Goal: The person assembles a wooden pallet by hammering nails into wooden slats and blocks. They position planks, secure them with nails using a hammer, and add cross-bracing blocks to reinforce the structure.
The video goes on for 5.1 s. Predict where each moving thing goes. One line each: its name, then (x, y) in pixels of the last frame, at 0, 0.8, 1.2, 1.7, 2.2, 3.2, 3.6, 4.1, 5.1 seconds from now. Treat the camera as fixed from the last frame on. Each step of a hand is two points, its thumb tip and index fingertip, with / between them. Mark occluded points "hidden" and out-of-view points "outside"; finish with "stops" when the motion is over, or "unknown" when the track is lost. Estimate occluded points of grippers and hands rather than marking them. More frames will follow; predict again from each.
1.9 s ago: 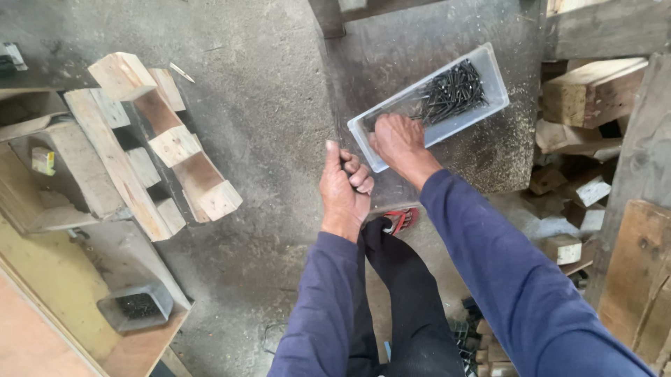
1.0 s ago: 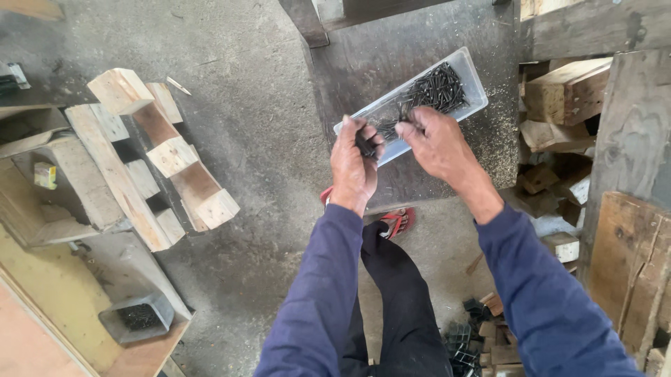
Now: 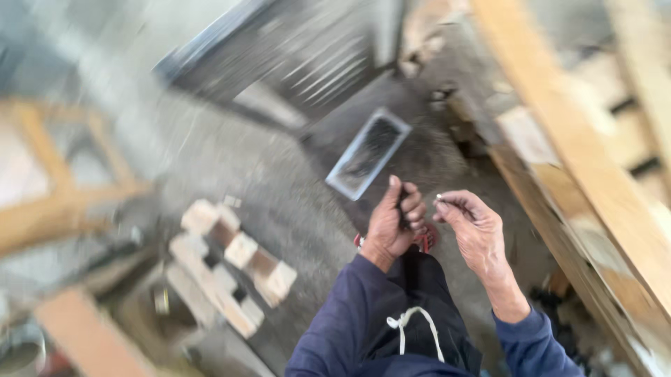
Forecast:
bunch of dark nails: (404, 208) outside outside outside outside outside outside outside outside
left hand: (395, 178)/(412, 188) outside outside outside outside outside outside outside outside
right hand: (444, 207)/(442, 198) outside outside outside outside outside outside outside outside

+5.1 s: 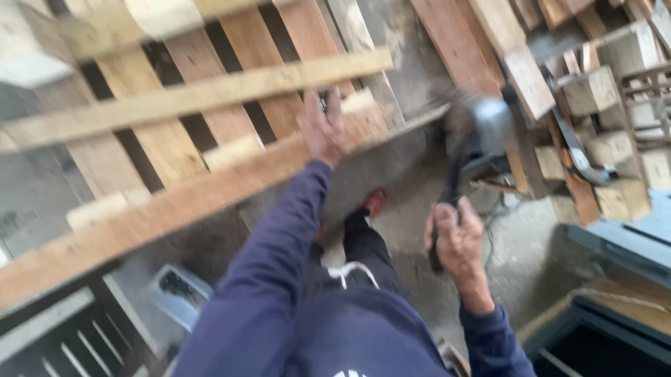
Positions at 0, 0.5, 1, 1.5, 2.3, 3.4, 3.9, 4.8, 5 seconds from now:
claw hammer with black handle: (456, 173) (409, 184) (401, 190) (452, 177) (403, 178) (372, 192) (238, 220) (174, 275) (161, 274)
bunch of dark nails: (324, 105) (308, 102) (337, 129) (335, 130) (307, 118) (257, 211) (172, 283) (74, 323) (53, 323)
left hand: (341, 94)/(339, 95) (326, 92)/(324, 98) (355, 126)/(353, 121) (345, 122)/(345, 109) (312, 109)/(312, 99) (232, 202)/(238, 193) (139, 285)/(141, 276) (41, 315)/(55, 307) (35, 315)/(40, 302)
right hand: (450, 213)/(441, 220) (409, 215)/(410, 226) (400, 220)/(400, 231) (435, 227)/(425, 226) (412, 207)/(411, 213) (390, 218)/(397, 225) (265, 230)/(286, 227) (201, 289)/(229, 285) (201, 291)/(226, 290)

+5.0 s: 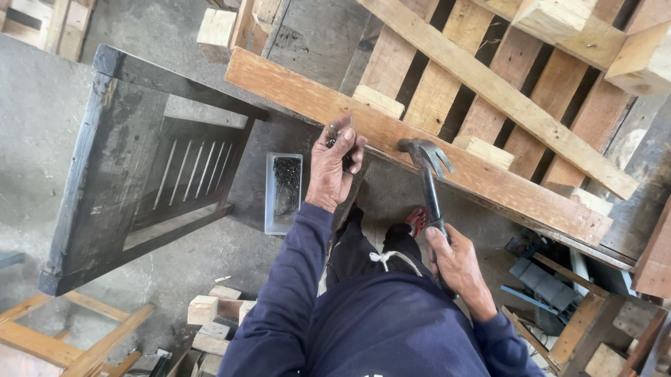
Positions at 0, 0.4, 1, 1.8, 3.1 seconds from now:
claw hammer with black handle: (430, 196) (439, 197) (459, 187) (530, 143) (654, 239)
bunch of dark nails: (340, 147) (345, 117) (371, 123) (323, 55) (317, 63)
left hand: (345, 130)/(350, 124) (364, 113)/(366, 115) (391, 126)/(389, 118) (337, 45)/(336, 51) (321, 49)/(324, 48)
right hand: (431, 232)/(431, 245) (436, 233)/(434, 243) (442, 225)/(437, 229) (525, 226)/(482, 223) (462, 198)/(456, 199)

